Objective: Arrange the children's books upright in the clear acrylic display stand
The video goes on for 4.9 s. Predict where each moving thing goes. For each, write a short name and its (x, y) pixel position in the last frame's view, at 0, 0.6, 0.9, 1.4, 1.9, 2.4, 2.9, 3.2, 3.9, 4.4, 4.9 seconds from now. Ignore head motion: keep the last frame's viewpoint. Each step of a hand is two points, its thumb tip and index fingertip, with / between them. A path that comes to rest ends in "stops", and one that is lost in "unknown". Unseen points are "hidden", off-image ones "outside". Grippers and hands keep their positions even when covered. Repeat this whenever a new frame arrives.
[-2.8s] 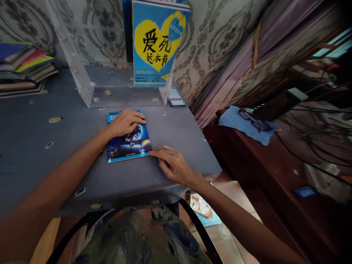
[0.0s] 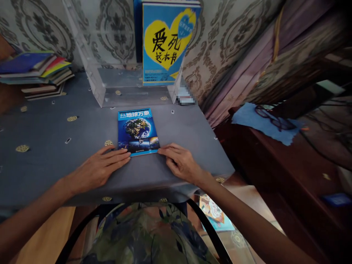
blue book with Earth cover: (137, 133) (137, 133) (137, 133) (137, 133) (137, 133) (137, 133) (137, 133) (142, 136) (146, 108) (146, 95) (149, 94)
left hand: (111, 164)/(133, 160) (152, 163)/(162, 158) (156, 163)/(163, 159) (155, 161)/(162, 157) (156, 161)/(161, 158) (157, 161)/(163, 156) (125, 125)/(122, 116) (122, 119)/(123, 118) (126, 82)/(132, 95) (119, 83)/(123, 98) (124, 81)/(125, 98)
right hand: (168, 156)/(156, 153) (171, 152)/(159, 147) (171, 153)/(158, 147) (165, 146)/(154, 142) (160, 136)/(152, 131) (149, 114)/(146, 112) (147, 120)/(145, 113) (147, 120)/(145, 112) (163, 98)/(158, 103) (165, 99)/(161, 86) (167, 97)/(164, 86)

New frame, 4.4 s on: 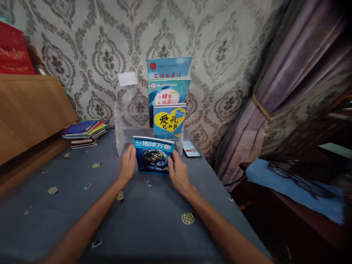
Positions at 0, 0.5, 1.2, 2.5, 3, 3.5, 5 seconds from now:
blue book with Earth cover: (153, 156) (156, 156) (167, 131) (168, 133) (168, 137) stops
left hand: (135, 146)/(137, 155) (139, 146)/(139, 155) (145, 123)/(145, 132) (155, 129)/(156, 132) (153, 135)/(153, 134) stops
right hand: (169, 157)/(166, 147) (170, 156)/(168, 147) (179, 130)/(176, 121) (181, 130)/(177, 129) (178, 137)/(178, 135) (181, 137)/(183, 133) (182, 134)/(183, 130)

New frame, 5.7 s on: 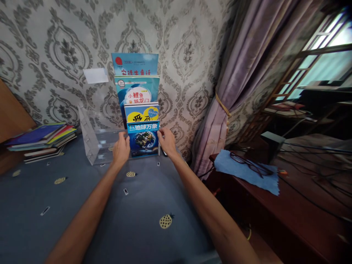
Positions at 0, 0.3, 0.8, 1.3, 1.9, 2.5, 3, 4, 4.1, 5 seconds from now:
left hand: (128, 137)/(126, 134) (128, 137)/(126, 134) (128, 136)/(127, 134) (127, 135)/(127, 134) (124, 133)/(123, 129) (126, 135)/(129, 137) (128, 137)/(130, 143) (128, 137)/(130, 143) (129, 137)/(130, 143) (135, 138)/(132, 140)
right hand: (158, 132)/(157, 133) (158, 131)/(157, 134) (159, 131)/(157, 132) (159, 130)/(157, 130) (164, 124)/(163, 119) (161, 123)/(161, 123) (159, 128)/(157, 127) (132, 164)/(134, 166) (130, 167)/(132, 169) (129, 167)/(130, 170)

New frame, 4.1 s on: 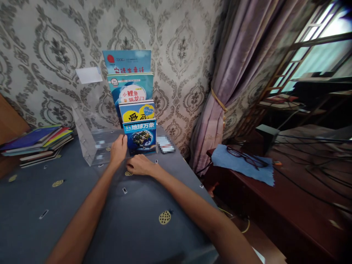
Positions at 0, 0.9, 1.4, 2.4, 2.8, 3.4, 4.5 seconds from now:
left hand: (126, 136)/(127, 142) (131, 137)/(129, 139) (133, 142)/(126, 137) (125, 169)/(126, 171) (125, 169)/(126, 171) (126, 169)/(126, 171) (107, 175)/(110, 174)

